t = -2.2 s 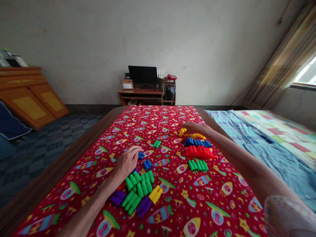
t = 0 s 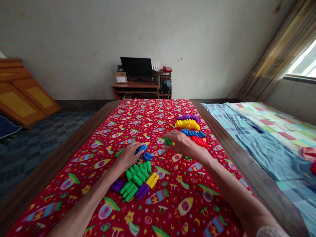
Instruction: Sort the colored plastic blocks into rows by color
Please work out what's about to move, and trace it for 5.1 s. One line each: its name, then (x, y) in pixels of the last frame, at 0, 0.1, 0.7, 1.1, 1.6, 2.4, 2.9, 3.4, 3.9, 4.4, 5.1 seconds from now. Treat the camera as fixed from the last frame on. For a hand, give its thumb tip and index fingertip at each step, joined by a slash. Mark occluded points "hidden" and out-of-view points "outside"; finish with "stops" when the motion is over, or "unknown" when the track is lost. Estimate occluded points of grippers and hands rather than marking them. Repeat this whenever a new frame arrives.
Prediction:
green block: (168, 141) (179, 136) (204, 154) stops
blue block: (142, 149) (142, 149) (144, 148) (164, 157) (170, 160) (204, 128) (203, 135) hidden hidden hidden hidden
green block: (119, 153) (119, 153) (119, 153) (119, 153) (119, 153) (119, 153) (119, 153) (121, 153) (140, 145) (155, 150) (155, 158)
left hand: (144, 149)/(146, 145) (143, 149)/(145, 144) (145, 150)/(147, 142) (162, 161)/(162, 145) (171, 166)/(168, 163) (165, 159)/(165, 160) (157, 155)/(162, 156) (125, 153)/(126, 149) (146, 147)/(143, 136) (153, 147)/(153, 141) (155, 151)/(152, 146)
right hand: (166, 148)/(163, 143) (176, 142)/(174, 136) (204, 157)/(203, 157) (180, 163)/(175, 156) (171, 163)/(170, 157) (204, 132)/(200, 125) (201, 132)/(196, 126) (199, 126)/(195, 126) (147, 158)/(143, 148) (151, 155)/(151, 149) (156, 161)/(148, 154)

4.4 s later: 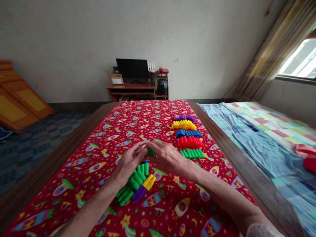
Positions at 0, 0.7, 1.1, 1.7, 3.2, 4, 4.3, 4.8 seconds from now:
green block: (151, 151) (151, 159) (181, 152) (183, 154) stops
blue block: (145, 159) (145, 159) (145, 159) (145, 159) (138, 160) (174, 128) (184, 131) (184, 131)
left hand: (149, 149)/(149, 142) (151, 153)/(148, 147) (149, 154)/(151, 151) (138, 160)/(142, 152) (134, 151)/(136, 141) (132, 153)/(135, 151) stops
right hand: (147, 157)/(147, 151) (152, 163)/(144, 156) (182, 157)/(178, 152) (187, 158)/(182, 156) (140, 164)/(141, 159) (173, 133)/(174, 131) (185, 131)/(185, 130) (187, 130)/(186, 129)

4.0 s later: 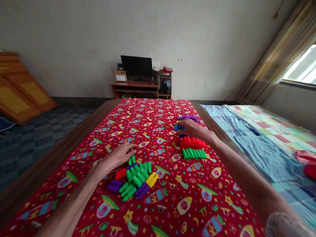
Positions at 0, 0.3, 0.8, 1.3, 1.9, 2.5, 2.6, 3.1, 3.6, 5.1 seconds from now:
blue block: (179, 127) (189, 130) (189, 130) hidden hidden hidden hidden hidden hidden hidden
bunch of green blocks: (135, 178) (135, 178) (135, 178) (135, 178) (146, 153) (148, 148) stops
purple block: (115, 186) (115, 186) (115, 186) (115, 186) (126, 169) (135, 155) (135, 155) (157, 155) (153, 160) (153, 160)
purple block: (142, 191) (142, 191) (142, 191) (142, 191) (153, 163) (150, 165) (152, 165) (156, 160) (161, 156) (179, 117)
left hand: (135, 150)/(137, 148) (135, 149)/(137, 148) (134, 149)/(137, 147) (125, 169)/(128, 152) (148, 165)/(146, 146) (139, 155)/(139, 150) (138, 156)/(138, 151) (156, 157)/(158, 152) (144, 151)/(148, 151) (142, 153)/(147, 152)
right hand: (177, 132)/(178, 130) (188, 130)/(188, 130) (190, 129)/(189, 129) (159, 172)/(154, 164) (152, 169)/(148, 152) (154, 169)/(153, 167) (154, 169)/(154, 167) (161, 160)/(164, 158) (161, 159)/(158, 156) (178, 118)/(177, 117)

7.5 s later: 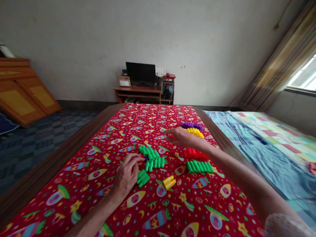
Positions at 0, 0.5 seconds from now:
right hand: (167, 139)/(163, 138) (148, 171)/(144, 160)

